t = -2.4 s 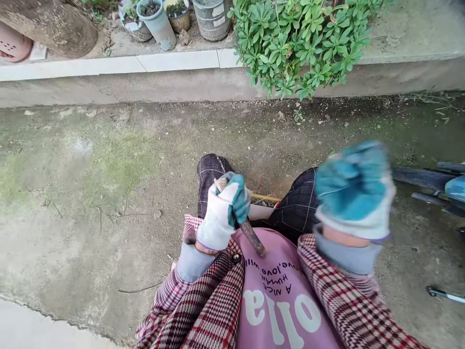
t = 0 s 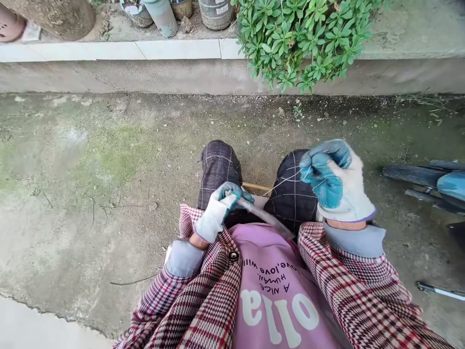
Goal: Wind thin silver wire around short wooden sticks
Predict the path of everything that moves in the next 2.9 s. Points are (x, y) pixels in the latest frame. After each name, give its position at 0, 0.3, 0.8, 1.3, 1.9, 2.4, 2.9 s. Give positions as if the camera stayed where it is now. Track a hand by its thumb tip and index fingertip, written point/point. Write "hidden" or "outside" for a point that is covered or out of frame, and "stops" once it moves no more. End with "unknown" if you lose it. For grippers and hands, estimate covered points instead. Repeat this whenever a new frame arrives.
short wooden stick: (260, 213) (256, 230) (265, 225) stops
thin silver wire: (280, 183) (276, 205) (271, 200) (266, 195) hidden hidden hidden
left hand: (243, 192)/(239, 192) (236, 228)/(241, 224) (268, 203)/(267, 201) (264, 200)/(265, 203) (261, 199)/(262, 202) (256, 199)/(257, 199) (255, 192)/(257, 196)
right hand: (312, 154)/(317, 156) (274, 187)/(276, 185) (264, 198)/(261, 195) (274, 194)/(267, 189) (269, 198)/(262, 195) (263, 193)/(263, 198) (264, 198)/(257, 196)

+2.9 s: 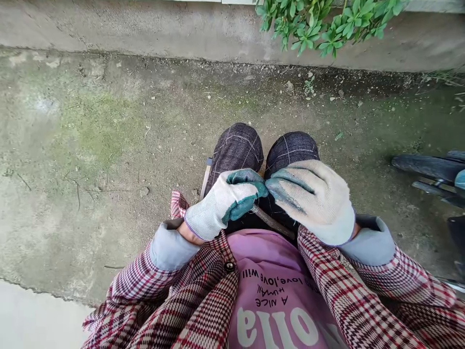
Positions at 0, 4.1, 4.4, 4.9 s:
left hand: (263, 185)/(265, 190) (264, 192)/(265, 194) (261, 197)/(268, 199) (259, 188)/(261, 193)
right hand: (275, 193)/(265, 191) (270, 195)/(271, 198) (269, 187)/(272, 193) (273, 193)/(264, 191)

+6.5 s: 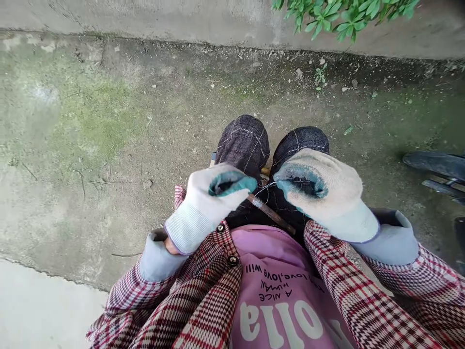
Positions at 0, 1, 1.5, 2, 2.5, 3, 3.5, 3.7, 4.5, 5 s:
short wooden stick: (264, 208) (264, 208) (264, 208) (264, 208) hidden hidden hidden hidden (252, 193) (270, 197)
thin silver wire: (264, 191) (262, 201) (258, 205) (252, 199) (251, 213) (256, 203) (257, 203) (257, 203) (259, 203) (282, 194)
left hand: (254, 185)/(253, 184) (254, 194)/(262, 186) (248, 204)/(255, 198) (238, 191)/(241, 196) (250, 197)/(248, 196) (247, 205)/(253, 199) (251, 204)/(254, 202) (255, 211)/(256, 215) (256, 214)/(259, 214) (261, 208)/(263, 209)
right hand: (284, 181)/(276, 181) (272, 187)/(267, 187) (263, 189)/(248, 188) (256, 191)/(245, 189) (257, 197)/(251, 195) (261, 199)/(255, 198) (263, 199)/(264, 206) (264, 207)/(266, 217) (263, 211)/(262, 214) (268, 206)/(270, 210)

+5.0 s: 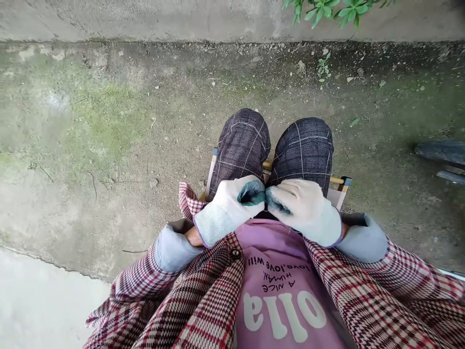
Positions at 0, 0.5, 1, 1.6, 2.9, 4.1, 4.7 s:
short wooden stick: (271, 189) (287, 193) (287, 193) (267, 147) (246, 135) (246, 131) (260, 150)
thin silver wire: (282, 186) (303, 177) (312, 178) (308, 143) (282, 173) (255, 130) (272, 154)
left hand: (262, 200)/(263, 201) (269, 211)/(272, 204) (289, 181)/(281, 181) (281, 153)/(272, 137) (259, 145)/(259, 137) (262, 145)/(254, 151) (254, 154)/(257, 133)
right hand: (268, 198)/(270, 202) (338, 154)/(336, 155) (347, 161)/(340, 160) (359, 156)/(353, 147) (288, 121)/(293, 81) (268, 172)/(265, 168) (278, 160)/(277, 156)

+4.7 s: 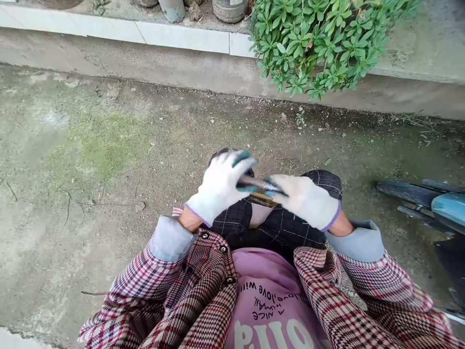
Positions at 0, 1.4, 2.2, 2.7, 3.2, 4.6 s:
short wooden stick: (254, 183) (274, 177) (249, 167) (270, 198) hidden (261, 186)
thin silver wire: (264, 187) (284, 169) (269, 162) (279, 197) (268, 213) (273, 185)
left hand: (250, 187)/(252, 169) (267, 195)/(258, 198) (251, 180)/(243, 178) (248, 206)/(253, 200) unknown
right hand: (269, 193)/(268, 188) (288, 172)/(269, 170) (298, 191)/(287, 192) (290, 177)/(287, 181) (276, 192)/(274, 197) (280, 199)/(277, 202)

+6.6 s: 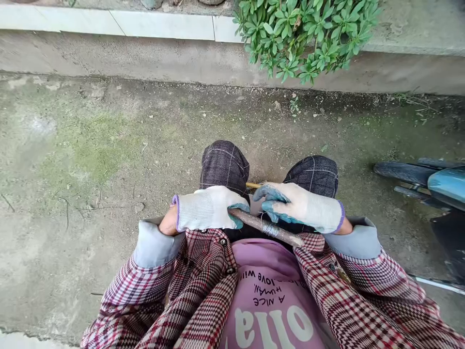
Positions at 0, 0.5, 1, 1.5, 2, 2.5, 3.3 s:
short wooden stick: hidden hidden (264, 176) (250, 157) (240, 164) (236, 169) (257, 209)
thin silver wire: (269, 228) (274, 233) (265, 177) (253, 156) (241, 158) (237, 167) (257, 208)
right hand: (263, 209)/(253, 204) (270, 221)/(261, 216) (270, 192)/(262, 183) (272, 182)/(261, 187) (270, 184)/(260, 174) (267, 189)/(254, 184) (265, 183)/(264, 183)

